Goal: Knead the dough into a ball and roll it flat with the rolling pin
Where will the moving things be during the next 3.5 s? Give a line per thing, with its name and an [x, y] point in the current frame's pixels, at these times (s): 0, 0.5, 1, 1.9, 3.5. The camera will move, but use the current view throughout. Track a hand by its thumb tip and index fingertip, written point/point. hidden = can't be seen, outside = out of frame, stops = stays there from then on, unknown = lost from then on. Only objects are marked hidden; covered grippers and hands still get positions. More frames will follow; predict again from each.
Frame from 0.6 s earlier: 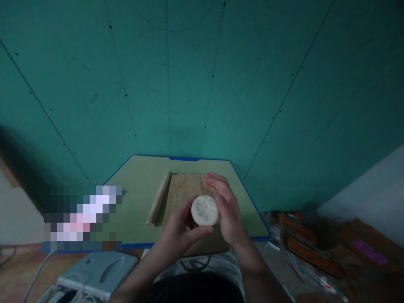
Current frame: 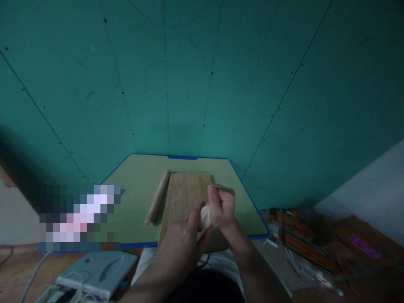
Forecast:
left hand: [212, 227]/[206, 207] [191, 210]/[198, 214] [191, 199]/[191, 184] [178, 190]/[188, 184] unknown
right hand: [208, 187]/[212, 210] [218, 198]/[198, 211] [204, 177]/[200, 186] [194, 194]/[175, 208] unknown

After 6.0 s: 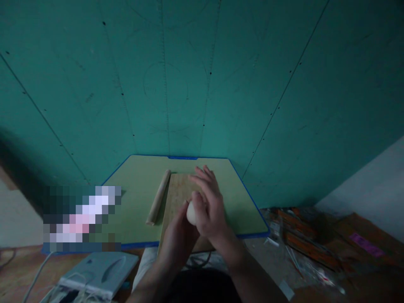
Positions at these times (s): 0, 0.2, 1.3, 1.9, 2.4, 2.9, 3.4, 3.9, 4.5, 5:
pale piece of dough: [192, 213] [188, 213] [188, 220] [174, 220] [178, 220] [185, 222] [186, 216] [191, 192] [193, 197] [193, 197]
wooden rolling pin: [159, 197] [159, 197] [159, 197] [159, 197] [159, 197] [159, 197] [159, 197] [159, 197] [159, 190] [189, 196]
left hand: [186, 200]/[200, 196] [184, 197]/[189, 197] [187, 197]/[191, 201] [174, 200]/[177, 204] unknown
right hand: [192, 199]/[185, 182] [212, 196]/[204, 184] [178, 235]/[180, 198] [193, 220]/[189, 199] [176, 233]/[177, 204] [175, 243]/[185, 195] [177, 228]/[178, 200] [186, 196]/[186, 188] [209, 184]/[206, 175] [204, 180]/[204, 184]

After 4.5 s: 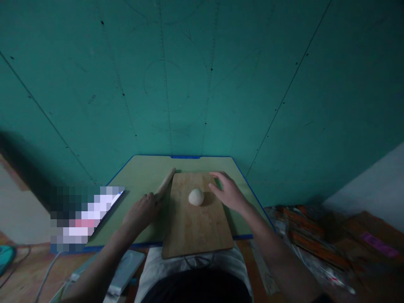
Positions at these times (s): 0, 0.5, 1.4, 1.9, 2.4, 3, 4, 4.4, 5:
wooden rolling pin: [162, 190] [192, 197] [194, 192] [195, 202] [193, 189] [193, 198] [192, 194] [193, 201] [193, 190]
left hand: [155, 203]/[154, 205] [172, 202]/[179, 199] [185, 182]/[177, 188] [183, 197]/[179, 201] [181, 183]/[178, 187] [184, 195]/[182, 190] [187, 188]/[181, 183] [188, 200]/[181, 186] [186, 182]/[180, 178]
right hand: [211, 184]/[208, 175] [206, 180]/[207, 184] [207, 180]/[208, 187] [206, 195]/[209, 203] [207, 180]/[206, 185] [204, 194]/[205, 193] [202, 186]/[203, 184] [203, 197]/[202, 188] [201, 181]/[201, 182]

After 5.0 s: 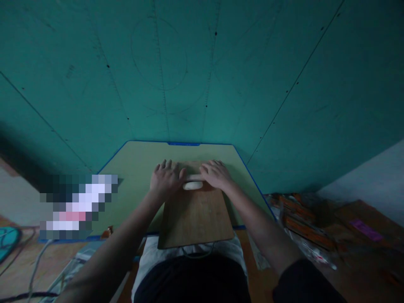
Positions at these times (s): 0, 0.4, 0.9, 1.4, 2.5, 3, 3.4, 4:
wooden rolling pin: [191, 178] [191, 187] [191, 184] [191, 177] [152, 174] [159, 176] [194, 186] [195, 179]
left hand: [183, 169]/[177, 165] [184, 186]/[178, 174] [186, 183]/[178, 171] [185, 171]/[182, 168] [151, 192]/[153, 196] [153, 195]/[156, 195] [178, 192]/[185, 187] [185, 174]/[186, 170]
right hand: [200, 168]/[200, 169] [200, 184]/[202, 177] [199, 178]/[200, 171] [198, 170]/[198, 169] [191, 190]/[187, 183] [198, 171]/[199, 175] [211, 167]/[207, 170] [204, 166]/[203, 166]

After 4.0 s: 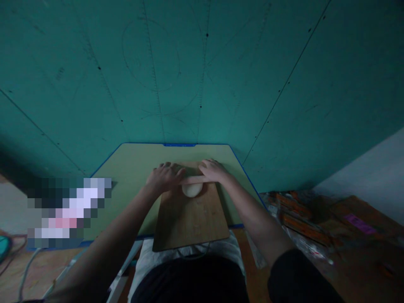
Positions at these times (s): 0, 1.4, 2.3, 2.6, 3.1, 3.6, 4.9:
wooden rolling pin: [191, 180] [189, 177] [188, 189] [188, 188] [189, 174] [189, 178] [185, 192]
left hand: [180, 175]/[181, 172] [181, 172]/[182, 167] [180, 189]/[175, 176] [182, 194]/[174, 178] [180, 166]/[179, 165] [182, 173]/[179, 170] [179, 208]/[179, 193]
right hand: [199, 167]/[199, 167] [196, 161]/[198, 162] [199, 183]/[200, 176] [198, 184]/[200, 173] [198, 158]/[198, 162] [196, 169]/[197, 171] [193, 183]/[192, 171]

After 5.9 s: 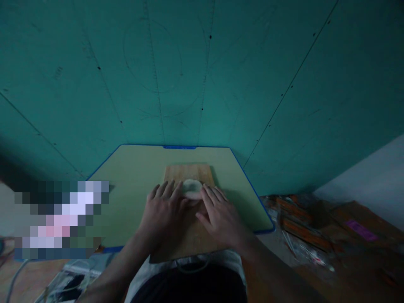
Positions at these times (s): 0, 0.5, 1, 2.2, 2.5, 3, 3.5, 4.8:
wooden rolling pin: [190, 196] [189, 183] [190, 199] [189, 183] [189, 181] [190, 196] [188, 181] [188, 184]
left hand: [186, 198]/[182, 185] [185, 177]/[180, 177] [181, 217]/[181, 199] [187, 190]/[179, 178] [182, 180]/[177, 178] [177, 190]/[172, 178] [180, 173]/[174, 168] [171, 181]/[171, 182]
right hand: [196, 211]/[199, 188] [196, 179]/[196, 170] [209, 211]/[203, 192] [190, 203]/[196, 172] [193, 181]/[194, 175] [203, 206]/[203, 188] [197, 173]/[196, 173] [204, 175]/[207, 180]

